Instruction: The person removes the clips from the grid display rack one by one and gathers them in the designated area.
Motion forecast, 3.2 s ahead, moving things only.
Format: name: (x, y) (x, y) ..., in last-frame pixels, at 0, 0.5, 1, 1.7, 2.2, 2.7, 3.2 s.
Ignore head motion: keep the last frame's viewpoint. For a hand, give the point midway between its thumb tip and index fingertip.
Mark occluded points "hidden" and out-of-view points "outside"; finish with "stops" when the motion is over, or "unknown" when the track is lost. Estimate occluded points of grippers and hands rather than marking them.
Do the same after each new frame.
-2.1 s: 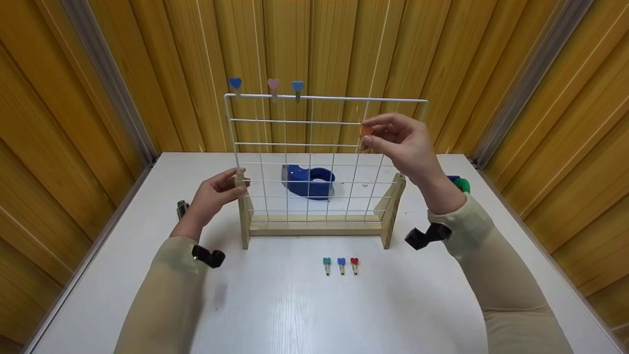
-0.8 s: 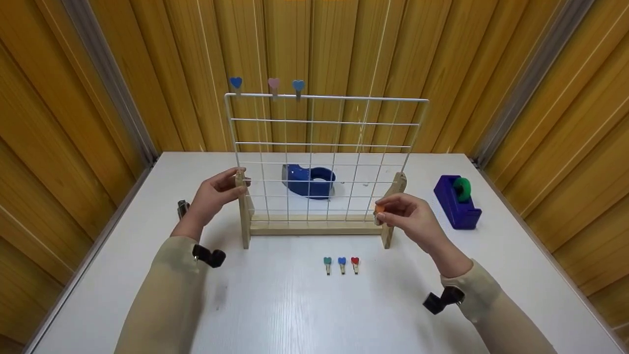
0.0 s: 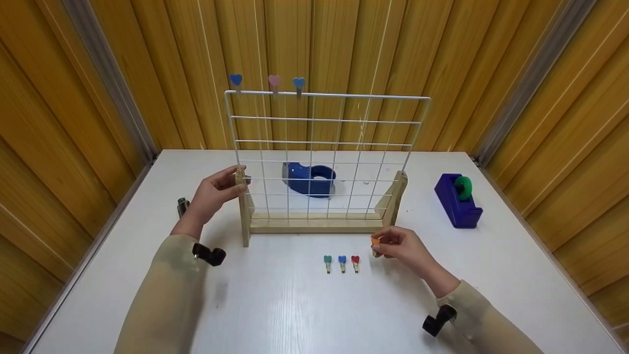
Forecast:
orange heart clip: (374, 246) (372, 261) stops
right hand: (378, 246) (374, 260) (374, 262) (377, 251) (371, 232) (359, 210) (336, 169)

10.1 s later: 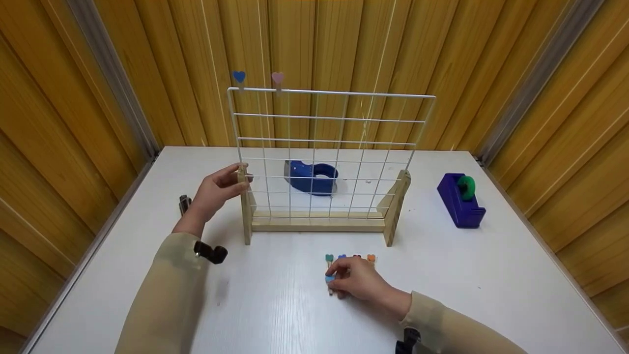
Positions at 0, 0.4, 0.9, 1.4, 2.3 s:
right hand: (333, 285) (333, 285) (336, 276) (334, 253) (324, 200)

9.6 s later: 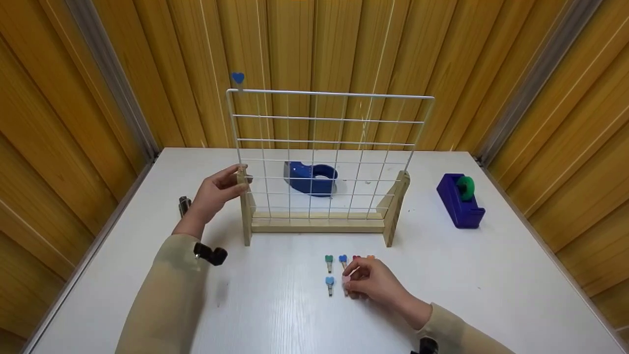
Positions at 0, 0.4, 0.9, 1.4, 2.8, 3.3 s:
right hand: (350, 286) (347, 286) (347, 285) (351, 272) (324, 190) (298, 136)

